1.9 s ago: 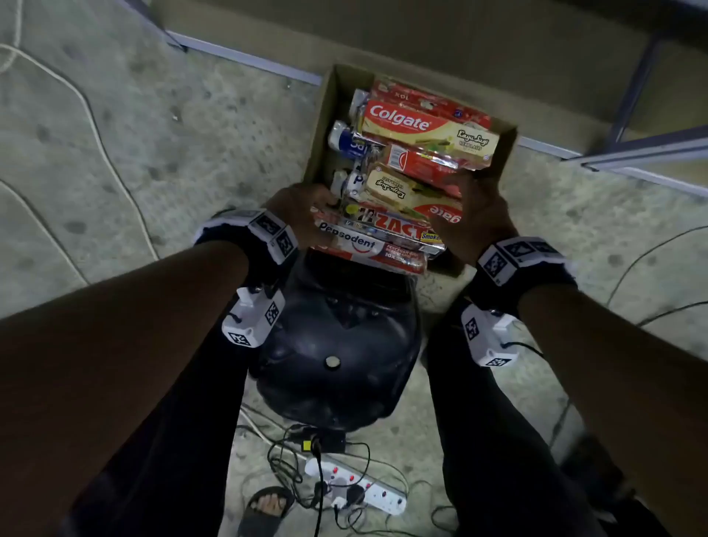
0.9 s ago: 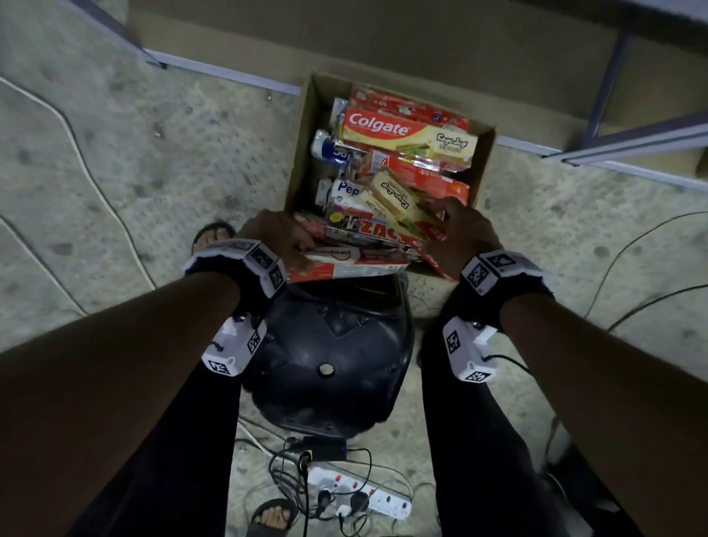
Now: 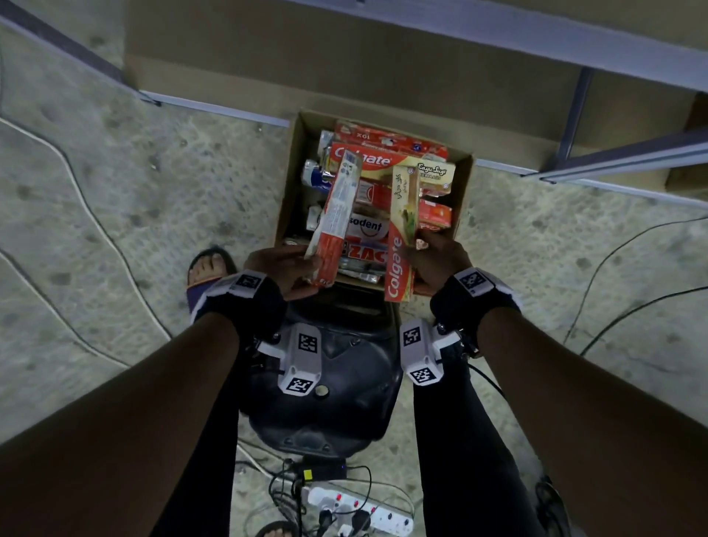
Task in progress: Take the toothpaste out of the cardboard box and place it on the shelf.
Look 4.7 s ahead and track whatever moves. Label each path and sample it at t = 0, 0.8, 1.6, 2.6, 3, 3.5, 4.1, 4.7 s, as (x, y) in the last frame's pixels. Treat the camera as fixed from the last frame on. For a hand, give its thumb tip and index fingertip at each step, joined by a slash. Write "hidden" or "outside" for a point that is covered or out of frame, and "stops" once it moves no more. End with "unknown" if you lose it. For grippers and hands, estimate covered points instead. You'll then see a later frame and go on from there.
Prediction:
red and white Pepsodent toothpaste box: (335, 219) (333, 212) (332, 232) (297, 244) (254, 181) hidden hidden hidden
red and cream Colgate toothpaste box: (402, 233) (400, 222) (405, 240) (496, 307) outside hidden hidden hidden
left hand: (318, 262)/(315, 254) (342, 234)/(321, 215) (341, 250)/(324, 224) (300, 381)/(247, 272) unknown
right hand: (392, 245)/(396, 232) (384, 227)/(406, 215) (387, 248)/(407, 230) (484, 390)/(520, 299) unknown

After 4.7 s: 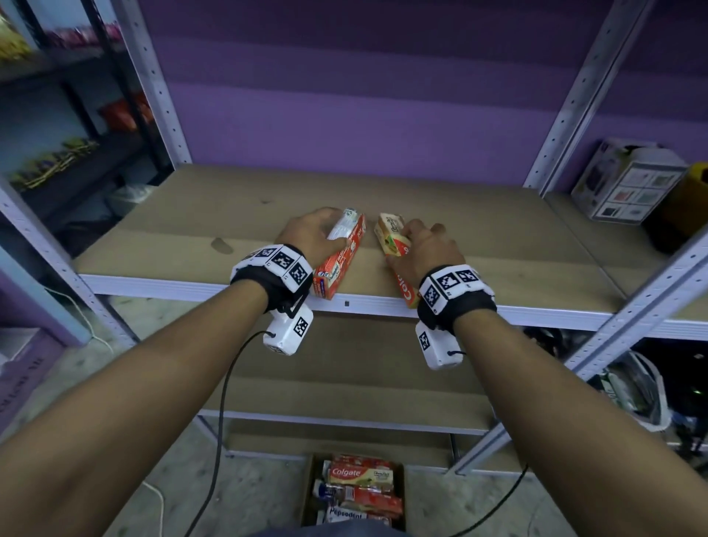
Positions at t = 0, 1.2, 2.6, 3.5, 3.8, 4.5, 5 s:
red and white Pepsodent toothpaste box: (340, 252) (344, 240) (328, 266) hidden hidden hidden hidden
red and cream Colgate toothpaste box: (396, 255) (394, 243) (417, 269) hidden hidden hidden hidden
left hand: (346, 239)/(342, 211) (343, 273)/(339, 232) (333, 461)/(329, 457) (332, 505)/(327, 499) (333, 519)/(331, 496) (335, 518)/(339, 506) (325, 521)/(327, 508)
right hand: (390, 259)/(405, 233) (397, 281)/(400, 241) (393, 479)/(396, 469) (375, 506)/(375, 494) (371, 499)/(373, 474) (376, 484)/(372, 467) (383, 495)/(389, 483)

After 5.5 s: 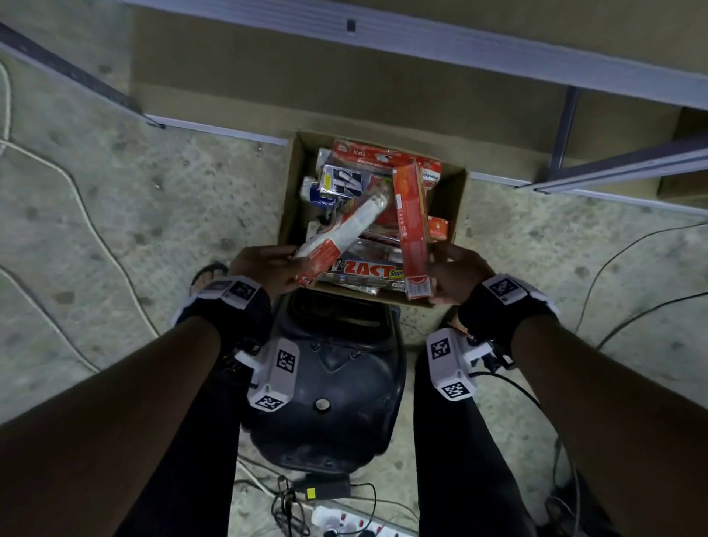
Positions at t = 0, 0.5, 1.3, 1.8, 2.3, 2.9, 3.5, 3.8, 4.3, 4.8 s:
red and white Pepsodent toothpaste box: (341, 236) (342, 216) (330, 210) (328, 214) (329, 241) (330, 262) hidden hidden hidden hidden
red and cream Colgate toothpaste box: (412, 230) (399, 230) (402, 230) (402, 231) (421, 248) (482, 290) hidden hidden hidden hidden
left hand: (307, 266)/(302, 255) (338, 264)/(331, 256) (346, 211)/(328, 212) (342, 220)/(324, 204) (343, 255)/(326, 231) (352, 297)/(329, 247) unknown
right hand: (417, 265)/(414, 254) (399, 259)/(395, 249) (380, 234)/(399, 226) (379, 236)/(397, 227) (393, 259)/(407, 243) (442, 322)/(454, 281) unknown

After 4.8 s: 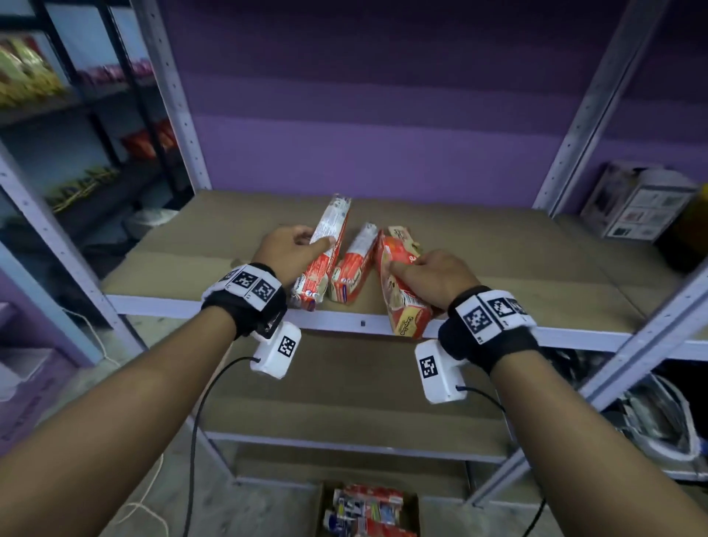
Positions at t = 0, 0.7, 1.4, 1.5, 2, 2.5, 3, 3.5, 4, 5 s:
red and cream Colgate toothpaste box: (400, 283) (384, 275) (383, 270) (383, 266) (382, 260) (382, 265) (382, 265) hidden hidden hidden
left hand: (332, 236)/(322, 233) (342, 248)/(333, 236) (322, 281)/(326, 246) (323, 276)/(326, 243) (327, 269)/(332, 251) (349, 317)/(346, 301) (357, 421)/(355, 405) (357, 513)/(352, 510) outside outside
right hand: (390, 259)/(403, 278) (367, 261)/(389, 257) (377, 307)/(379, 265) (377, 298)/(380, 259) (381, 291)/(382, 258) (401, 330)/(399, 313) (404, 426)/(404, 412) (397, 519)/(398, 514) outside outside/(384, 519)

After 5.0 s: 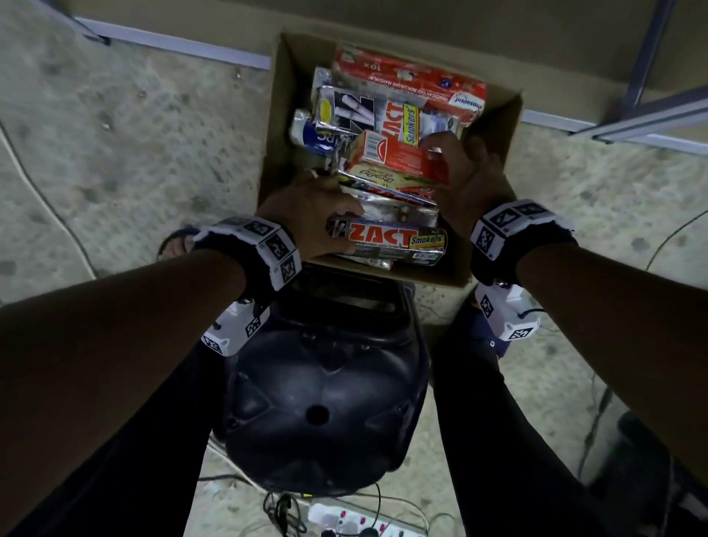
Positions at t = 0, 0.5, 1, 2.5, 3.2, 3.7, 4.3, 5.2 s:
silver Zact toothpaste box: (385, 236) (377, 233) (341, 211) (345, 201) (339, 207) (340, 241) hidden hidden
red and cream Colgate toothpaste box: (398, 168) (409, 170) (435, 182) (418, 207) (486, 218) hidden hidden hidden
left hand: (356, 248)/(360, 210) (345, 246)/(353, 215) (318, 228)/(316, 216) (380, 210)/(332, 178) (371, 237)/(330, 222) unknown
right hand: (439, 182)/(429, 142) (440, 185)/(429, 151) (432, 198)/(453, 174) (383, 209)/(427, 194) (426, 230)/(477, 188) (583, 344)/(632, 215) unknown

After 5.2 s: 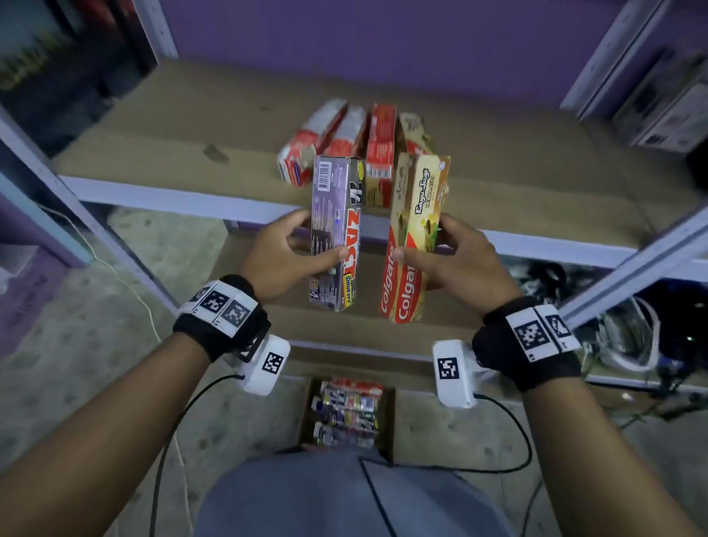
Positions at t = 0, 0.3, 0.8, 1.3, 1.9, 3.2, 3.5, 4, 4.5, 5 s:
silver Zact toothpaste box: (335, 233) (317, 145) (301, 106) (286, 121) (289, 130) (275, 145) (275, 145) hidden hidden hidden
red and cream Colgate toothpaste box: (413, 237) (429, 145) (388, 116) (339, 124) (315, 122) (320, 139) (320, 139) hidden hidden hidden
left hand: (345, 251)/(335, 222) (332, 153)/(313, 135) (314, 100)/(296, 88) (294, 118)/(280, 110) (296, 120)/(283, 115) (357, 267)/(357, 250) (349, 320)/(348, 315) (338, 390)/(334, 392) (326, 437)/(318, 437) (325, 443)/(319, 434)
right hand: (396, 250)/(407, 223) (413, 149)/(437, 128) (366, 98)/(386, 116) (325, 98)/(352, 115) (335, 105)/(345, 107) (409, 270)/(405, 256) (399, 329)/(398, 320) (380, 403)/(379, 398) (366, 443)/(366, 436) (359, 447)/(360, 433)

